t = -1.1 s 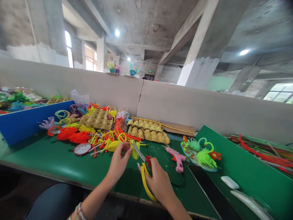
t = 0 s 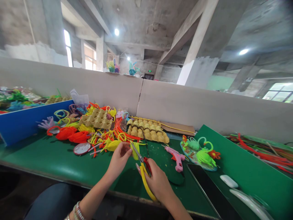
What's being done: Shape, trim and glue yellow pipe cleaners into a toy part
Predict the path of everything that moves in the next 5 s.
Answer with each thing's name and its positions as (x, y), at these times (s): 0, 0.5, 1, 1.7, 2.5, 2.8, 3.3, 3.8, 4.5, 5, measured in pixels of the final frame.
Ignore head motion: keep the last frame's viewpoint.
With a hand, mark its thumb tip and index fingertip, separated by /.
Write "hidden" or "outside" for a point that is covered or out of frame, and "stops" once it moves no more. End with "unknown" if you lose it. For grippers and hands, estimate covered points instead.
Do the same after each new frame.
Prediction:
yellow pipe cleaner piece: (136, 151) (136, 151) (136, 151) (135, 151) (134, 149) (134, 149) (138, 151) (143, 161) (145, 160) (139, 151)
red and yellow handled scissors: (143, 163) (142, 163) (142, 162) (146, 160) (144, 161) (145, 159) (152, 156) (154, 159) (153, 159) (148, 161)
left hand: (133, 148)/(131, 147) (133, 148)/(131, 147) (133, 148)/(131, 147) (132, 148)/(130, 147) (130, 146)/(124, 142) (130, 147)/(127, 144) (136, 149)/(133, 147) (141, 156)/(139, 155) (142, 159)/(140, 155) (136, 149)/(135, 147)
right hand: (143, 168)/(144, 169) (142, 168)/(144, 170) (142, 168)/(145, 171) (145, 164)/(148, 165) (143, 167)/(146, 166) (145, 165)/(147, 164) (146, 157)/(145, 162) (145, 160)/(149, 161) (145, 159)/(148, 158) (144, 165)/(149, 163)

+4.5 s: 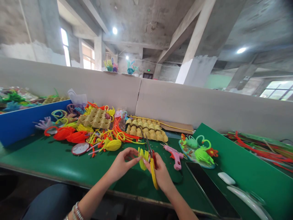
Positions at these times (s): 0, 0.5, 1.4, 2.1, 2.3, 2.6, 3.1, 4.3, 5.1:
yellow pipe cleaner piece: (143, 159) (137, 150) stops
red and yellow handled scissors: (152, 158) (147, 160) stops
left hand: (140, 158)/(138, 154) (134, 148)/(133, 146) (136, 149)/(135, 147) (135, 151)/(136, 150) (135, 151)/(136, 150) (136, 150)/(135, 149) stops
right hand: (144, 158)/(147, 157) (143, 164)/(147, 162) (142, 164)/(146, 162) (145, 164)/(149, 163) stops

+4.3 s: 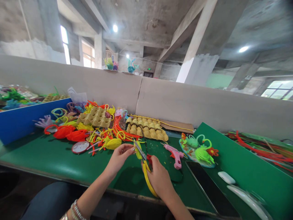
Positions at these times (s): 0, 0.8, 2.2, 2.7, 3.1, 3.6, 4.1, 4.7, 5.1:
yellow pipe cleaner piece: (138, 150) (138, 150) (137, 149) (134, 148) (131, 146) (135, 147) (138, 150) (143, 157) (143, 156)
red and yellow handled scissors: (146, 159) (146, 160) (148, 159) (157, 153) (157, 154) (155, 155) (152, 155) (157, 156) (158, 155)
left hand: (136, 148)/(135, 147) (136, 148)/(135, 147) (135, 147)/(133, 147) (132, 145)/(130, 145) (131, 145)/(127, 143) (134, 146)/(132, 145) (136, 148)/(137, 146) (140, 155)/(141, 153) (140, 153)/(141, 151)
right hand: (145, 163)/(148, 163) (145, 163)/(149, 164) (146, 161)/(149, 165) (159, 159)/(162, 152) (159, 160)/(161, 154) (150, 157)/(154, 154) (145, 157)/(148, 156) (145, 159)/(151, 158) (145, 159)/(152, 158)

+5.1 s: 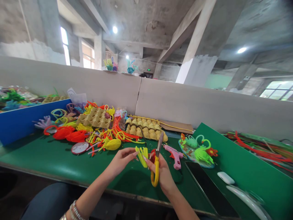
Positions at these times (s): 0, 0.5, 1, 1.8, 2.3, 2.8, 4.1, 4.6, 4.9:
yellow pipe cleaner piece: (142, 156) (141, 156) (135, 151) (135, 153) (134, 155) stops
red and yellow handled scissors: (157, 156) (155, 157) (146, 160) (146, 160) (144, 162) stops
left hand: (139, 153)/(140, 152) (138, 154)/(138, 153) (132, 148)/(132, 146) (132, 149)/(133, 148) (132, 149)/(133, 148) (132, 148)/(132, 149) (130, 148)/(131, 148) (131, 150)/(132, 151) (131, 149)/(132, 150)
right hand: (145, 159)/(151, 158) (144, 159)/(149, 157) (144, 164)/(148, 159) (147, 165)/(148, 160) (144, 166)/(146, 162) (142, 166)/(146, 167) (142, 165)/(150, 170) (142, 167)/(148, 167) (144, 168)/(147, 169)

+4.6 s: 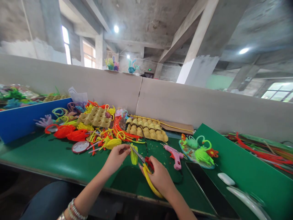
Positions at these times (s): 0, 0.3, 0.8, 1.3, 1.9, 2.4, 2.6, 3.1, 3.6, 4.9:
red and yellow handled scissors: (145, 162) (145, 162) (145, 162) (144, 164) (146, 161) (146, 161) (146, 161) (145, 161) (157, 153) (146, 160)
left hand: (132, 149)/(132, 150) (132, 149)/(132, 150) (132, 149)/(133, 151) (132, 150)/(133, 152) (132, 149)/(132, 150) (132, 149)/(133, 150) (133, 150)/(133, 151) (132, 149)/(134, 150) (133, 147)/(132, 146) (131, 147)/(129, 144)
right hand: (143, 166)/(148, 167) (144, 168)/(148, 169) (143, 167)/(148, 172) (142, 167)/(147, 174) (144, 165)/(147, 163) (143, 166)/(148, 163) (143, 167)/(147, 165) (143, 165)/(149, 170) (157, 156)/(163, 154) (145, 164)/(148, 162)

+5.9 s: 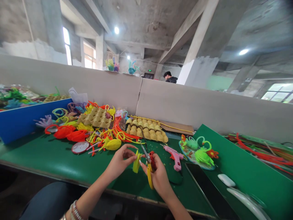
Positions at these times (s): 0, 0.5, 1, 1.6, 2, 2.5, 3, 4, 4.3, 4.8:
yellow pipe cleaner piece: (137, 161) (137, 163) (140, 163) (137, 154) (134, 152) (132, 153) (133, 153) stops
left hand: (137, 156)/(136, 149) (138, 156)/(138, 152) (141, 158)/(141, 156) (137, 152)/(136, 149) (133, 147)/(132, 144) (132, 147)/(130, 146) (133, 148)/(131, 145) stops
right hand: (140, 163)/(145, 158) (142, 161)/(146, 159) (143, 160)/(147, 158) (145, 161)/(150, 156) (143, 165)/(147, 162) (144, 165)/(147, 164) (144, 165)/(147, 163) (142, 167)/(143, 166) (141, 167)/(145, 169) (141, 167)/(145, 169)

